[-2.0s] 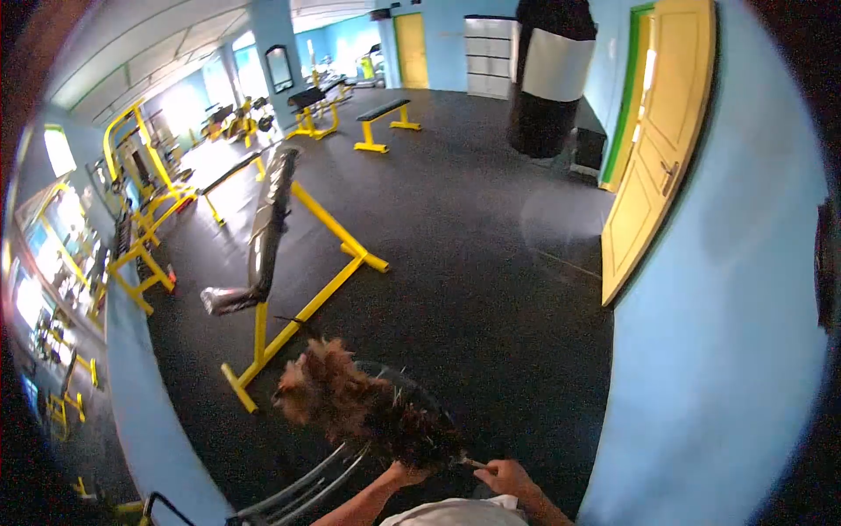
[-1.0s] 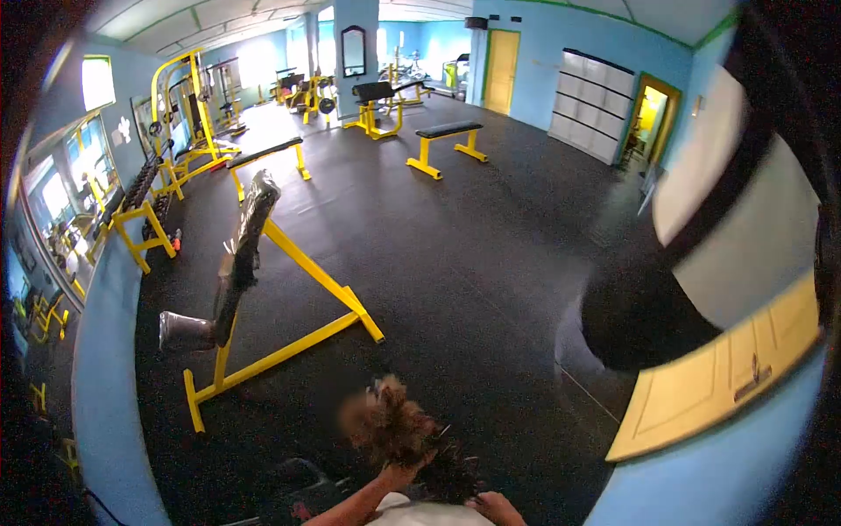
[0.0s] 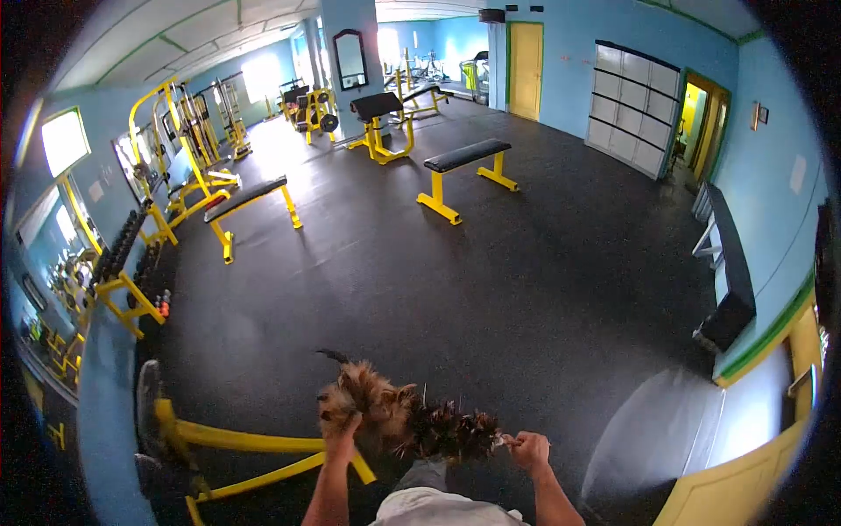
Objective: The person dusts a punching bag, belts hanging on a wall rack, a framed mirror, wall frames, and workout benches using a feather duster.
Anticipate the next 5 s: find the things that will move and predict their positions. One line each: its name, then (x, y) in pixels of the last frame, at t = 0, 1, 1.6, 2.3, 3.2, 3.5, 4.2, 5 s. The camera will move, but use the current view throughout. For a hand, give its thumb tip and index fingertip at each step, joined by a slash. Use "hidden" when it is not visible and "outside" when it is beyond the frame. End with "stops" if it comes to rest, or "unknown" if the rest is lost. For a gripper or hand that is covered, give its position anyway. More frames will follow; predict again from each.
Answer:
brown feather duster: (420, 423) (565, 238) (576, 205) (583, 147) (548, 126) (529, 113) (504, 106) (459, 98)
left hand: (355, 415)/(341, 397) (525, 209)/(522, 210) (541, 162)/(539, 162) (561, 134)/(561, 135) (530, 116)/(529, 116) (517, 107)/(514, 108) (490, 103)/(489, 103) (451, 96)/(449, 97)
right hand: (504, 439)/(517, 450) (609, 274)/(613, 281) (614, 214)/(623, 220) (610, 161)/(617, 168) (570, 137)/(574, 138) (544, 117)/(548, 118) (523, 111)/(526, 111) (471, 98)/(473, 98)

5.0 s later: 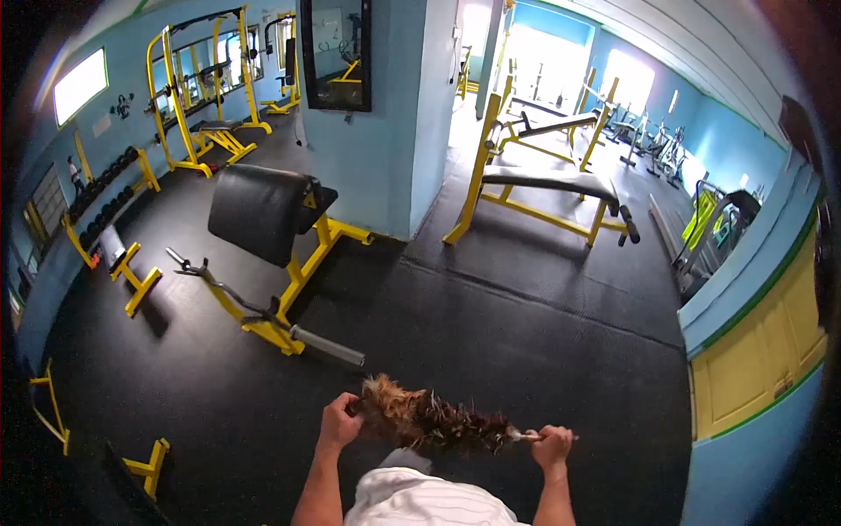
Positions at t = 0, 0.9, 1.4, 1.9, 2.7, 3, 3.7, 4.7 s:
brown feather duster: (443, 421) (422, 193) (396, 142) (397, 107) (390, 67) (390, 47) outside outside
left hand: (365, 409)/(358, 402) (372, 188)/(367, 184) (356, 143)/(350, 145) (360, 118)/(361, 128) (371, 83)/(365, 74) (375, 69)/(370, 59) (380, 44)/(376, 31) (375, 43)/(372, 30)
right hand: (531, 433)/(542, 441) (481, 206)/(495, 211) (442, 156)/(445, 158) (443, 104)/(440, 101) (432, 74)/(430, 70) (432, 58)/(428, 52) (428, 21)/(429, 19) outside

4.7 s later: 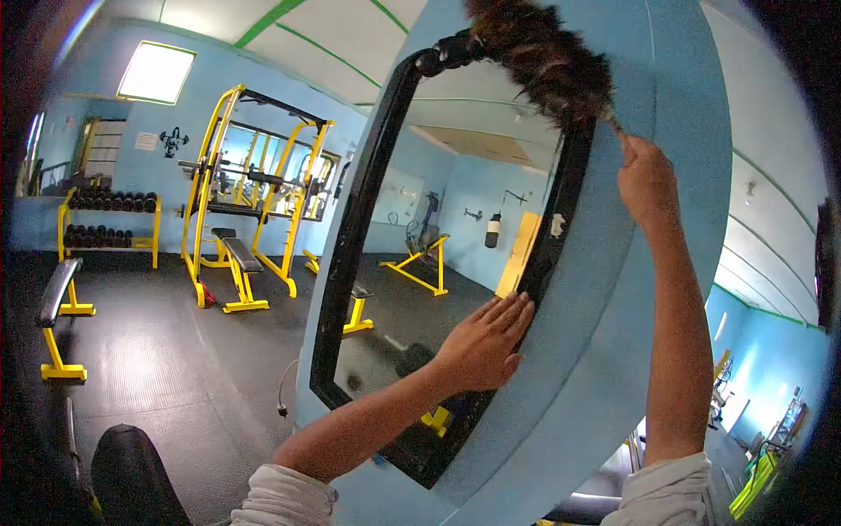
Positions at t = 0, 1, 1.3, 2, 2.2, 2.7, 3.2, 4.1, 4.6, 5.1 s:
brown feather duster: (549, 63) (493, 67) (478, 63) (421, 105) (409, 119) (389, 183) (384, 241) (366, 328) (339, 389) (346, 410)
left hand: (520, 353)/(528, 302) (483, 356)/(488, 306) (460, 354)/(459, 306) (414, 352)/(401, 300) unknown
right hand: (630, 155)/(627, 146) (568, 124)/(570, 124) (544, 125)/(547, 124) (496, 144)/(502, 146) (492, 165)/(492, 164) (472, 229)/(472, 224) (471, 278)/(468, 274) (420, 397)/(407, 373) (387, 468)/(384, 441) (401, 487)/(391, 462)

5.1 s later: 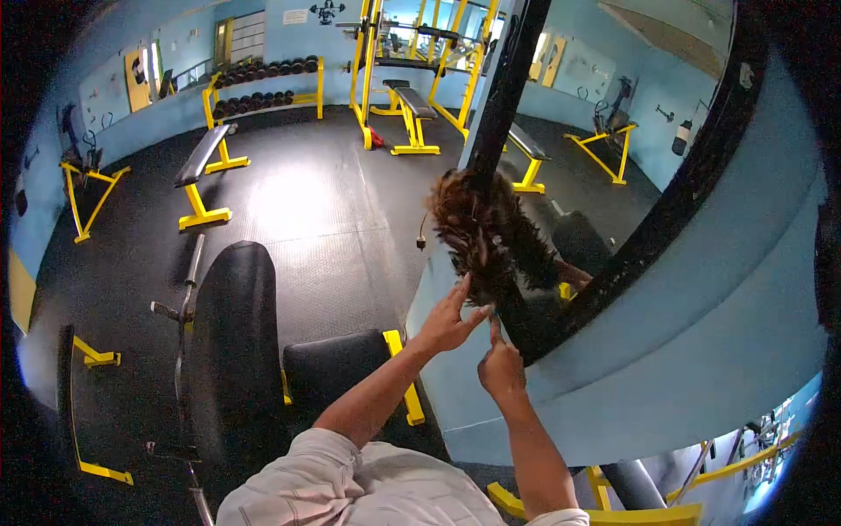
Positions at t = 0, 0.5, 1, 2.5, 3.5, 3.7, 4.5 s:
brown feather duster: (473, 243) (477, 317) (493, 341) outside hidden hidden hidden
left hand: (486, 311)/(466, 277) (474, 354)/(456, 325) (477, 384)/(461, 356) outside/(458, 514) outside unknown
right hand: (494, 353)/(498, 320) (516, 418)/(518, 386) (523, 451)/(522, 427) outside unknown

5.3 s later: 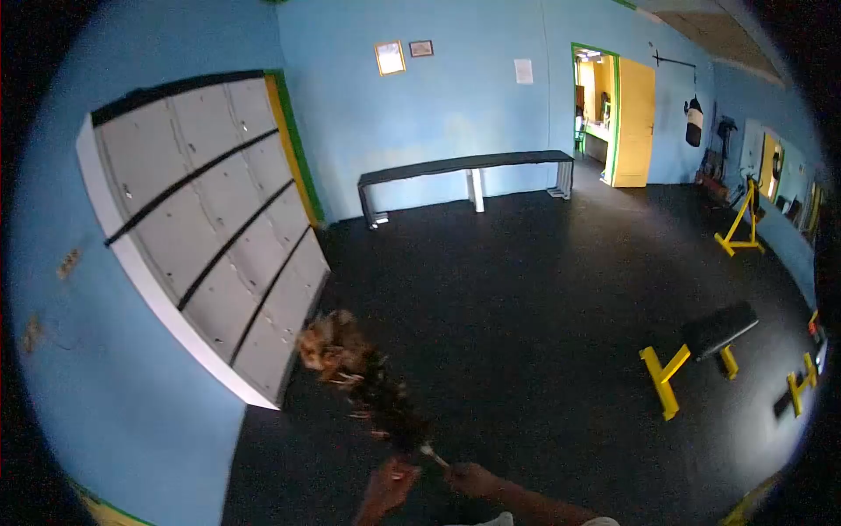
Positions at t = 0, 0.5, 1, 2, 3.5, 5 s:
brown feather duster: (373, 388) (437, 315) (450, 239) (433, 167) (407, 98) (398, 67)
left hand: (412, 473)/(405, 462) (395, 341)/(389, 332) (431, 261)/(427, 259) (412, 188)/(412, 190) (388, 116)/(386, 112) (385, 82)/(382, 76)
right hand: (445, 480)/(444, 478) (466, 370)/(470, 376) (464, 282)/(468, 289) (437, 189)/(440, 193) (414, 116)/(413, 115) (406, 84)/(407, 82)

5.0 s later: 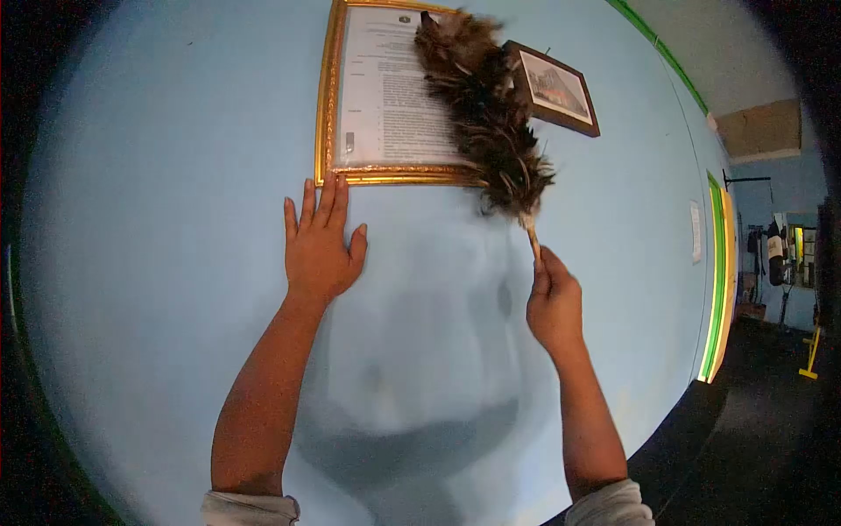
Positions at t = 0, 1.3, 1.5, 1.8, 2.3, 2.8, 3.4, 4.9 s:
brown feather duster: (489, 118) (407, 12) (388, 10) (376, 9) (375, 105) (417, 129) (620, 84) (625, 139)
right hand: (540, 269)/(537, 252) (520, 107)/(512, 100) (512, 82)/(506, 80) (520, 59)/(508, 51) (602, 71)/(587, 69) (624, 108)/(612, 89) (679, 217)/(670, 208) (654, 216)/(649, 210)

